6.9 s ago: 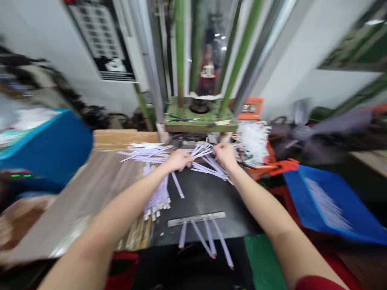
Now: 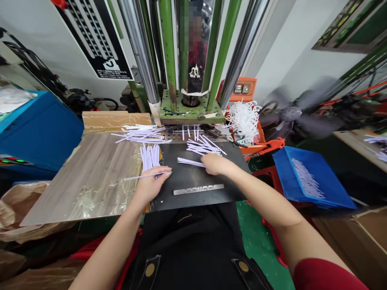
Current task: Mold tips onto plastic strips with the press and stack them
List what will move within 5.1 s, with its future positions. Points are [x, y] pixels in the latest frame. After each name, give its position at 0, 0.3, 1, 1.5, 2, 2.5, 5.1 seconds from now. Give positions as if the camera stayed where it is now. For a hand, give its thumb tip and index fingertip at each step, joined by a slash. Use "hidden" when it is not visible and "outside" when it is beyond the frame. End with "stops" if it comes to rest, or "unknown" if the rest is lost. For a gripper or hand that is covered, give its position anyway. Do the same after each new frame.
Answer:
lavender plastic strip: [144, 176] [177, 199] [200, 199] [197, 213] stops
small bunch of lavender strips: [190, 162] [219, 163] [216, 201] [216, 180] [238, 187] [234, 201] hidden
left hand: [171, 173]/[172, 172] [192, 189]/[194, 190] [192, 189]/[197, 190] [196, 179]/[204, 172] [185, 190]/[186, 190] [190, 190]/[193, 194] [189, 132]/[186, 135]
right hand: [210, 169]/[206, 170] [209, 181]/[209, 180] [211, 191]/[208, 195] [207, 176]/[203, 180] [219, 182]/[217, 186] [219, 188]/[214, 190] [194, 119]/[194, 123]

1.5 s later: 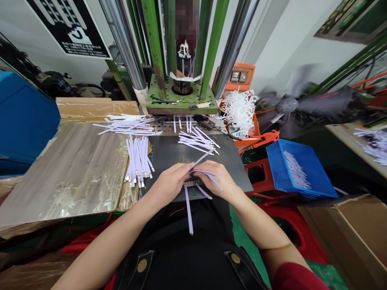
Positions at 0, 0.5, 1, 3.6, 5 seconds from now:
small bunch of lavender strips: [207, 175] [229, 183] [224, 197] hidden hidden
left hand: [185, 174]/[194, 166] [174, 185]/[175, 186] [179, 186]/[182, 189] [180, 123]/[177, 127] unknown
right hand: [197, 171]/[193, 175] [210, 177]/[207, 181] [209, 183]/[204, 185] [185, 109]/[185, 113] unknown

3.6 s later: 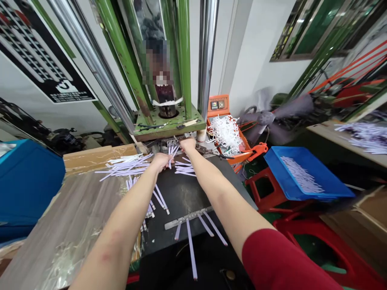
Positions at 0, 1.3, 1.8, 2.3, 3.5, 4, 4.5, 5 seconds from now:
slotted metal jig bar: [189, 217] [189, 217] [189, 217] [189, 217] hidden hidden [175, 143] [175, 141]
lavender plastic strip: [191, 248] [191, 248] [191, 248] [191, 248] hidden hidden [174, 155] [174, 151]

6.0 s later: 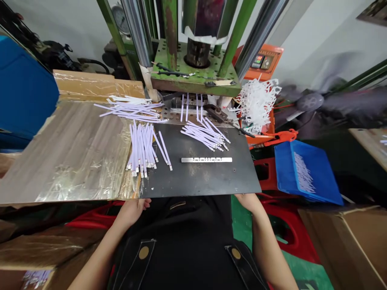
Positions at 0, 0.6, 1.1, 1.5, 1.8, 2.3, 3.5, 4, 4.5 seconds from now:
slotted metal jig bar: [207, 160] [206, 160] [181, 181] [187, 181] [187, 179] [191, 180] [188, 181] [185, 181] [185, 180]
lavender plastic strip: [165, 150] [165, 150] [165, 150] [157, 153] [179, 146] [160, 188] [184, 196] stops
lavender plastic strip: hidden hidden hidden [194, 148] [216, 174] [200, 189] stops
lavender plastic strip: hidden hidden hidden hidden hidden hidden [218, 140] [216, 197] [215, 192]
lavender plastic strip: hidden hidden hidden hidden hidden hidden [157, 138] [159, 140] [105, 146]
left hand: [147, 195]/[149, 203] [190, 165]/[192, 160] [165, 185]/[168, 179] [168, 158]/[169, 160] [185, 173]/[188, 173] [181, 180]/[182, 182] [155, 162]/[164, 156] [163, 155]/[171, 155] [149, 174]/[148, 168]
right hand: [230, 187]/[228, 179] [223, 162]/[222, 156] [170, 169]/[176, 157] [204, 162]/[201, 163] [198, 178]/[196, 181] [202, 182]/[197, 177] [209, 162]/[210, 164] [206, 180]/[202, 185] [206, 182]/[201, 177]

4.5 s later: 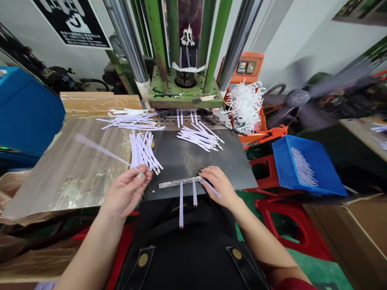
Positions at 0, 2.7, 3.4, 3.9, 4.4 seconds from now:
lavender plastic strip: [109, 153] [171, 186] stops
bunch of molded lavender strips: [187, 118] [184, 109] [176, 109] [180, 128] [196, 136]
white plastic runner scrap: hidden hidden hidden [235, 112] [261, 85]
left hand: [149, 176]/[148, 171] [186, 104]/[183, 105] [182, 107]/[180, 111] [177, 129]/[172, 133] [177, 144]/[182, 140]
right hand: [203, 180]/[198, 176] [182, 94]/[184, 97] unknown

